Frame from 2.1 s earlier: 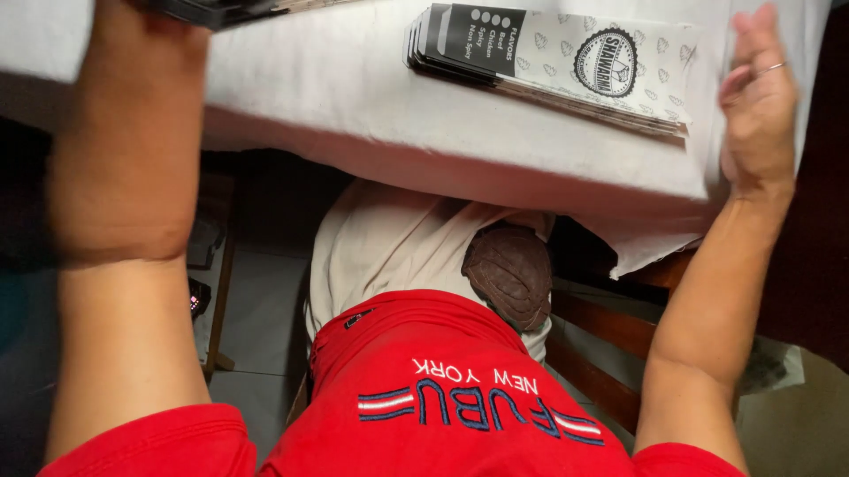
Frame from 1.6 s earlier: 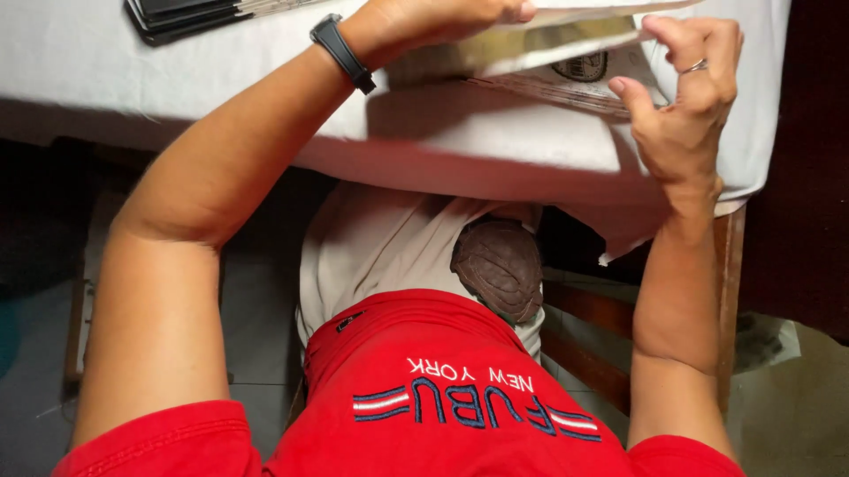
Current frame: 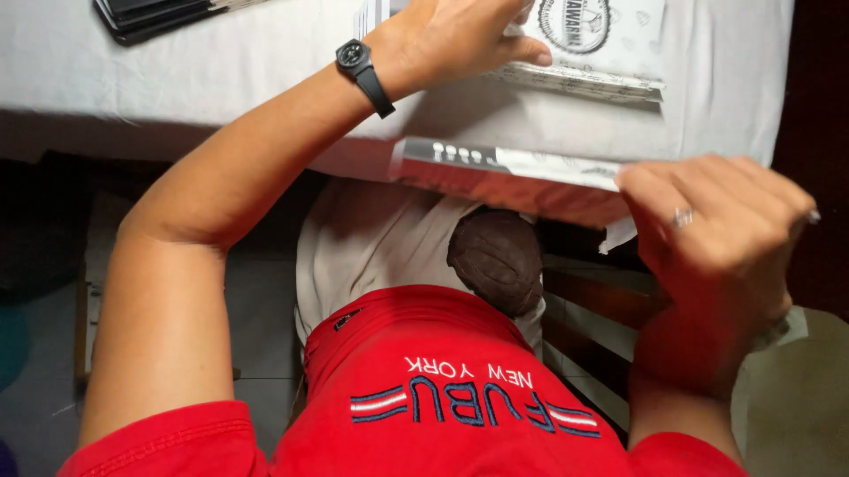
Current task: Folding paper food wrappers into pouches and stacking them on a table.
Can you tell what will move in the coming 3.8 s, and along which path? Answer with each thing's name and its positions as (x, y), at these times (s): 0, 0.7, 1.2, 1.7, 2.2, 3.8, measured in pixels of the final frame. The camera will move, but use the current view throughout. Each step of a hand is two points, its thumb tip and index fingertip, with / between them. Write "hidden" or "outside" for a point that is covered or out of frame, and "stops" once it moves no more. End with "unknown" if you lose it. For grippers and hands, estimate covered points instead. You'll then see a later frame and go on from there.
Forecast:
bunch of loose shawarma wrappers: (544, 179) (527, 149) (537, 160) (550, 182) (531, 145) (564, 130)
left hand: (543, 62)/(508, 25) (527, 119)/(514, 103) unknown
right hand: (642, 156)/(637, 200) (564, 131)/(592, 97) (592, 183)/(604, 210) (647, 144)/(636, 186) (567, 121)/(600, 80) (671, 150)/(669, 176)

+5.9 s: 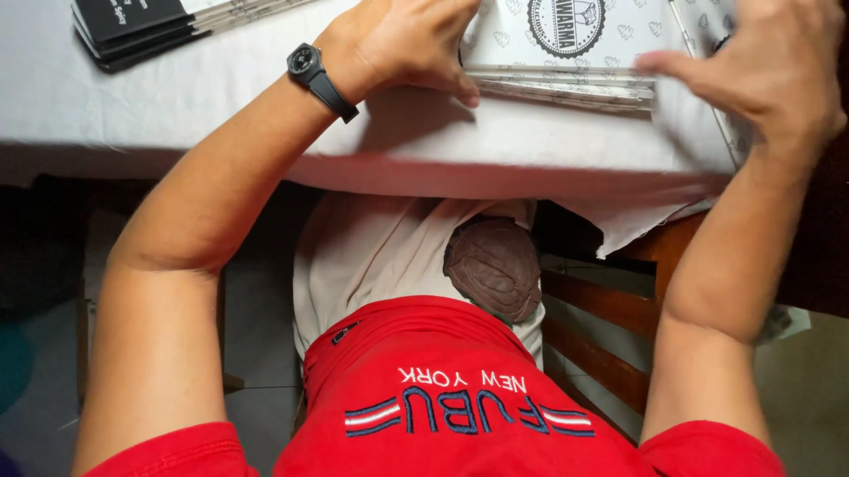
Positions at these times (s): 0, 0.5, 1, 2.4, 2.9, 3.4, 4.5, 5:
stack of black-and-white shawarma wrappers: (186, 20) (186, 20) (186, 20) outside (165, 4) outside (74, 73) (74, 73)
thick stack of folded shawarma wrappers: (531, 46) (515, 51) (511, 45) (486, 34) (539, 13) outside stops
bunch of loose shawarma wrappers: (716, 46) (716, 46) (716, 46) (716, 46) (716, 46) (716, 46) (624, 152) (503, 125)
left hand: (471, 105)/(452, 25) (439, 86)/(450, 30) (503, 64)/outside (278, 33)/(201, 30) (202, 29)/outside outside (525, 120)/(545, 71) (472, 91)/(469, 95)

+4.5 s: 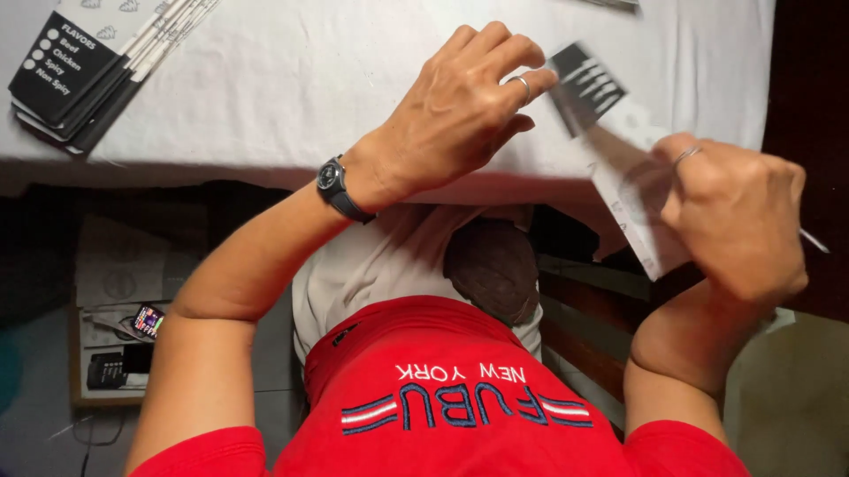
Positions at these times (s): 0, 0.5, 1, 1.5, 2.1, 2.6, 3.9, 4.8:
bunch of loose shawarma wrappers: (637, 159) (518, 132) (477, 147) hidden (495, 177) (499, 173) (474, 235) (515, 173)
left hand: (529, 124)/(551, 76) (475, 95)/(471, 99) (486, 76)/(470, 74) unknown
right hand: (692, 182)/(665, 166) (560, 90)/(542, 91) (523, 101)/(558, 106) (658, 250)/(637, 255) (567, 144)/(570, 142) (552, 109)/(559, 117) (578, 237)/(578, 248) (547, 132)/(563, 111)

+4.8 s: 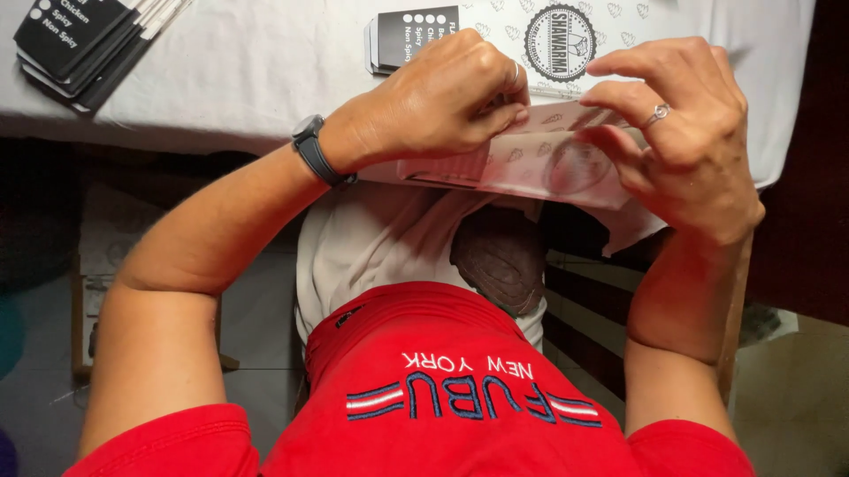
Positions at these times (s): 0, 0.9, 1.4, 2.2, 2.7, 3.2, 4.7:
bunch of loose shawarma wrappers: (544, 152) (556, 209) (551, 243) (527, 153) (550, 183) (672, 101) hidden
right hand: (570, 119)/(589, 98) (602, 232)/(614, 241) (635, 215)/(616, 221) (548, 125)/(569, 106) (575, 222)/(602, 227) (770, 150)/(789, 89) (575, 60)/outside

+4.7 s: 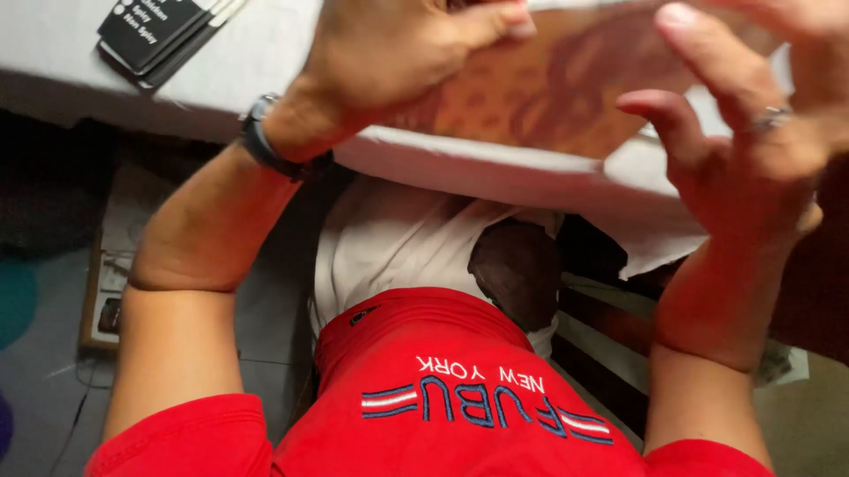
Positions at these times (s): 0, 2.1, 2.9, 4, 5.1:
thin stack of folded shawarma wrappers: hidden (579, 76) (568, 107) (547, 79) (551, 78)
single shawarma paper wrapper: (544, 80) (794, 86) (576, 56) (552, 57) (546, 75)
left hand: (544, 35)/(538, 43) (506, 86)/(509, 74) (513, 118)/(526, 37) (476, 104)/(483, 39) (527, 76)/(551, 15)
right hand: (625, 90)/(677, 25) (787, 140)/(793, 122) (520, 162)/(533, 100) (606, 155)/(588, 35) (560, 91)/(563, 31)

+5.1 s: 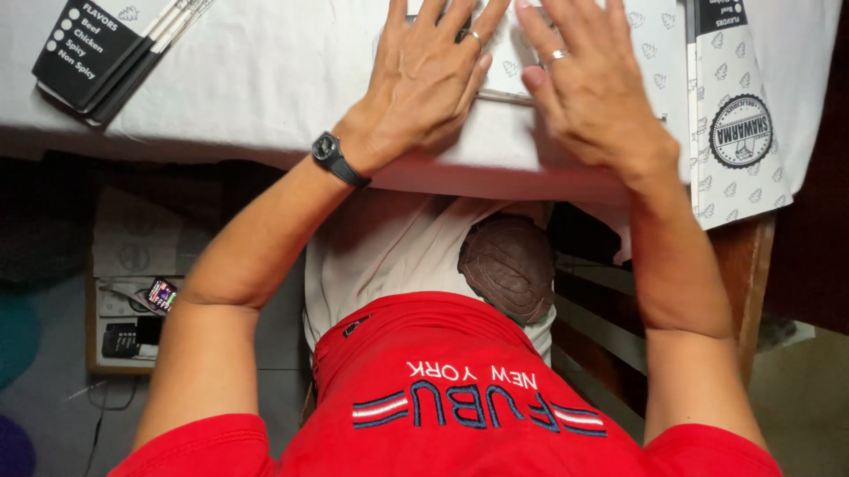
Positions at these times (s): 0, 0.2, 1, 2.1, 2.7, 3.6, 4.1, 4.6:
thin stack of folded shawarma wrappers: (511, 60) (500, 55) (518, 57) (506, 55) (502, 53) (527, 56) (534, 45) (534, 45)
single shawarma paper wrapper: (511, 53) (500, 51) (518, 57) (506, 55) (502, 53) (527, 56) (534, 45) (534, 45)
single shawarma paper wrapper: (736, 113) (736, 113) (736, 113) (736, 113) (736, 113) (736, 113) (786, 118) (701, 169)
left hand: (491, 56)/outside (484, 74)/(487, 5) (455, 90)/(457, 69) (455, 73)/(439, 81) (461, 64)/(430, 7) (443, 73)/outside (441, 48)/(427, 5) (627, 87)/(561, 53)
right hand: (527, 69)/(524, 4) (511, 80)/(510, 8) (573, 101)/(577, 85) (530, 91)/(537, 15) (533, 87)/outside (694, 109)/(713, 94) (795, 99)/(805, 118) (705, 95)/(744, 111)

